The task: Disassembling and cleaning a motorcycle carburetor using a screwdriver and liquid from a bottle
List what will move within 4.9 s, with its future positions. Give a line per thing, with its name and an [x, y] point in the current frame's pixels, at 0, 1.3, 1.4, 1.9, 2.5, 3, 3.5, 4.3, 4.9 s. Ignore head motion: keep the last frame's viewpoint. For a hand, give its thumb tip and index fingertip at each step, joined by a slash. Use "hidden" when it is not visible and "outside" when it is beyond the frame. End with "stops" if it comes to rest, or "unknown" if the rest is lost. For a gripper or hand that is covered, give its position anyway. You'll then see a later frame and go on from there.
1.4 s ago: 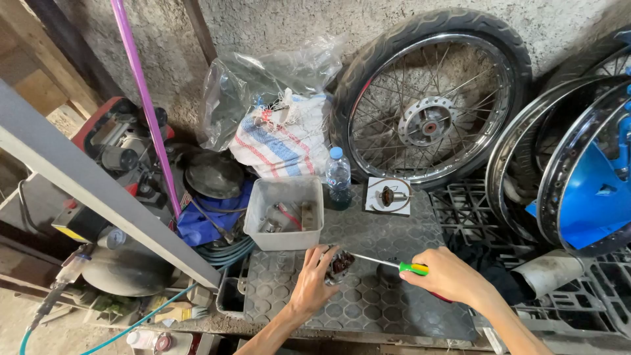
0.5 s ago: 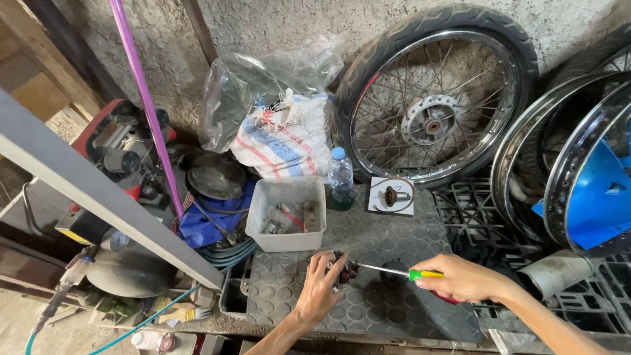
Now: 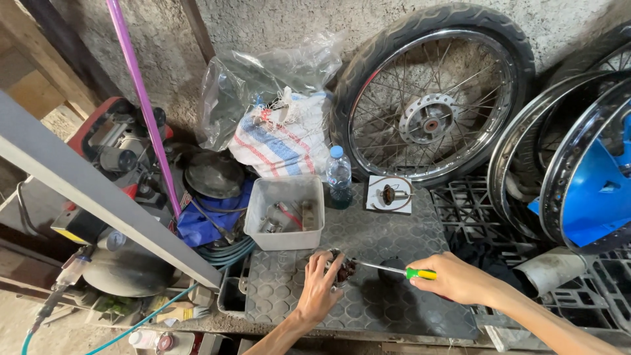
green and yellow screwdriver: [408, 272] [409, 246] [412, 242] [424, 232] [419, 234] [419, 238] [416, 230] [413, 226] [412, 224]
silver metal engine part body: [339, 270] [337, 254] [337, 250] [336, 236] [330, 232] [333, 233] [332, 233] [327, 235] [331, 238]
left hand: [337, 290]/[344, 255] [339, 277]/[340, 243] [341, 272]/[341, 236] [340, 260]/[343, 224] [328, 256]/[336, 216] [327, 257]/[335, 214] [327, 255]/[332, 213] [322, 257]/[337, 224] [328, 259]/[337, 225]
right hand: [417, 281]/[411, 275] [417, 258]/[422, 235] [423, 244]/[437, 236] [443, 246]/[444, 231] [443, 245]/[445, 229] [443, 244]/[444, 241] [430, 249]/[441, 234] [434, 240]/[437, 220] [436, 240]/[432, 217]

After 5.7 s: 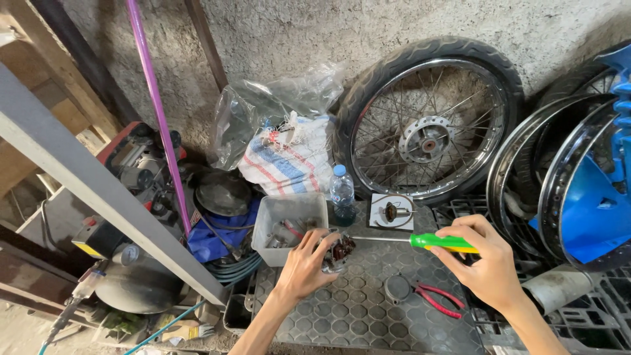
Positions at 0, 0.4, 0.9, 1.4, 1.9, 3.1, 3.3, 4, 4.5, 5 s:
right hand: [435, 251]/[440, 236] [444, 243]/[448, 232] [440, 251]/[440, 234] [440, 258]/[438, 239] [439, 250]/[442, 221] [435, 255]/[434, 237] [440, 249]/[443, 226] [432, 255]/[435, 230] [439, 255]/[439, 229] [438, 255]/[435, 234]

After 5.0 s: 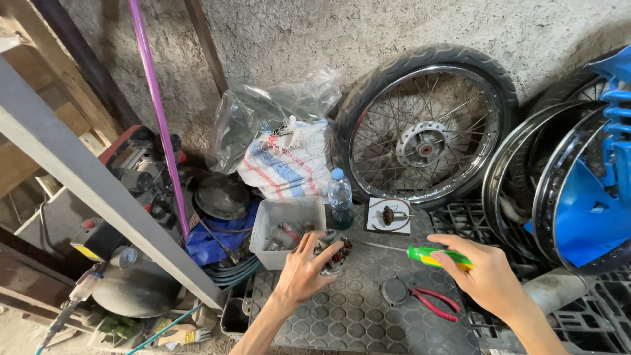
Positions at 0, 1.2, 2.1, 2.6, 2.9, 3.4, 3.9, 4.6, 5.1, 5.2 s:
green and yellow screwdriver: [411, 252] [413, 244] [415, 250] [418, 252] [419, 251] [420, 251] [431, 244] [396, 260] stops
silver metal engine part body: [333, 252] [332, 247] [332, 250] [333, 251] [334, 250] [335, 252] [339, 254] [342, 256] [348, 261] [342, 256]
left hand: [330, 274]/[341, 243] [331, 270]/[339, 238] [331, 271]/[341, 240] [332, 272]/[343, 242] [332, 272]/[343, 241] [334, 276]/[345, 244] [339, 275]/[348, 244] [342, 282]/[347, 243] [348, 287]/[351, 245] [341, 282]/[348, 241]
right hand: [436, 259]/[433, 238] [438, 264]/[435, 234] [436, 266]/[438, 246] [447, 257]/[443, 236] [434, 270]/[437, 238] [442, 258]/[443, 243] [453, 252]/[452, 237] [414, 281]/[413, 263] [380, 279]/[385, 279] [380, 277]/[384, 277]

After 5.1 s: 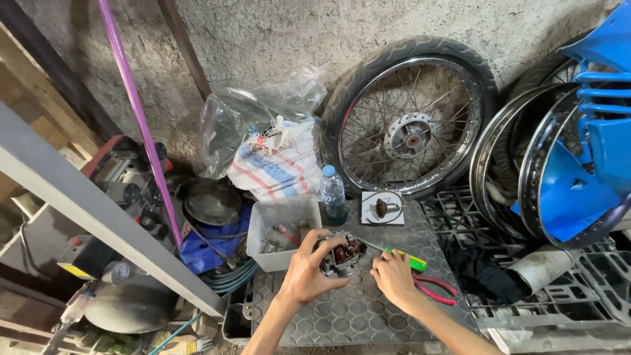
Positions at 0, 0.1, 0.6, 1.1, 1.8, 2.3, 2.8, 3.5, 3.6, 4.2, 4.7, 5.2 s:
silver metal engine part body: [341, 256] [335, 252] [289, 233] [272, 232] [350, 258] [353, 268] [357, 274] [360, 279] [359, 276] [360, 279] stops
small metal screw: hidden hidden [324, 234] [304, 227] hidden hidden hidden hidden hidden hidden hidden hidden
left hand: [344, 282]/[343, 241] [336, 277]/[339, 237] [290, 255]/[291, 217] [274, 257]/[272, 215] [358, 284]/[350, 241] [363, 291]/[346, 248] [367, 299]/[352, 256] [368, 303]/[358, 258] [367, 304]/[357, 257] [370, 296]/[357, 260] [371, 299]/[362, 266] [373, 299]/[362, 265]
right hand: [374, 271]/[378, 270] [373, 269]/[377, 268] [329, 231]/[325, 226] [303, 224]/[300, 224] [376, 255]/[368, 238] [372, 270]/[368, 250] [375, 264]/[372, 254] [378, 269]/[377, 262] [380, 281]/[376, 266] [372, 280]/[376, 265] [373, 276]/[379, 271] [374, 277]/[381, 271]

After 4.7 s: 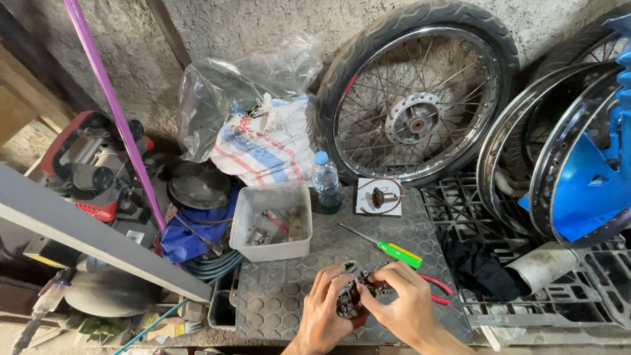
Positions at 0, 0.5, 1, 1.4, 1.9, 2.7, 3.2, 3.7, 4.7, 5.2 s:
silver metal engine part body: [353, 292] [353, 289] [353, 290] [357, 294] [355, 293] [352, 294] [351, 297] [360, 293] [363, 344] [343, 341]
brown oily rocker assembly: hidden hidden hidden hidden hidden [364, 280] [372, 278] [403, 254] [407, 267] [389, 273]
left hand: [362, 310]/[352, 276] [364, 310]/[353, 275] [364, 312]/[353, 275] [365, 312]/[353, 276] [364, 311]/[355, 276] [359, 306]/[352, 274] [360, 307]/[347, 269] [356, 296]/[351, 249] [352, 276]/[353, 246] [368, 276]/[376, 262]
right hand: [364, 288]/[372, 284] [366, 290]/[374, 285] [366, 289]/[375, 284] [366, 290]/[374, 285] [366, 289]/[373, 282] [360, 298]/[369, 270] [366, 292]/[378, 257] [398, 270]/[409, 237] [405, 286]/[411, 251] [395, 296]/[394, 259]

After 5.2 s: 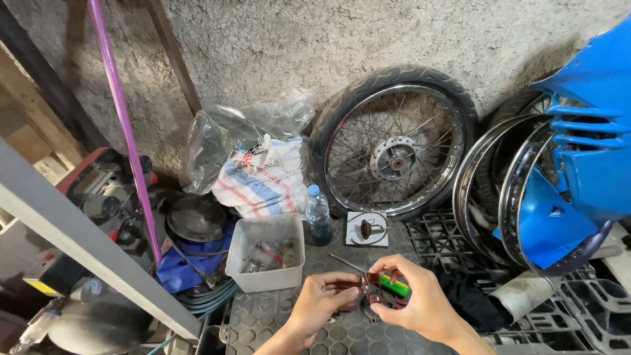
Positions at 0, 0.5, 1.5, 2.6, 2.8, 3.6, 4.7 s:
small metal pin: hidden hidden hidden hidden hidden [346, 294] [276, 265]
left hand: [354, 294]/[361, 281] [355, 292]/[365, 296] [350, 296]/[358, 296] [351, 298]/[355, 296] [351, 298]/[355, 296] [345, 294]/[348, 294] [287, 266]/[287, 258]

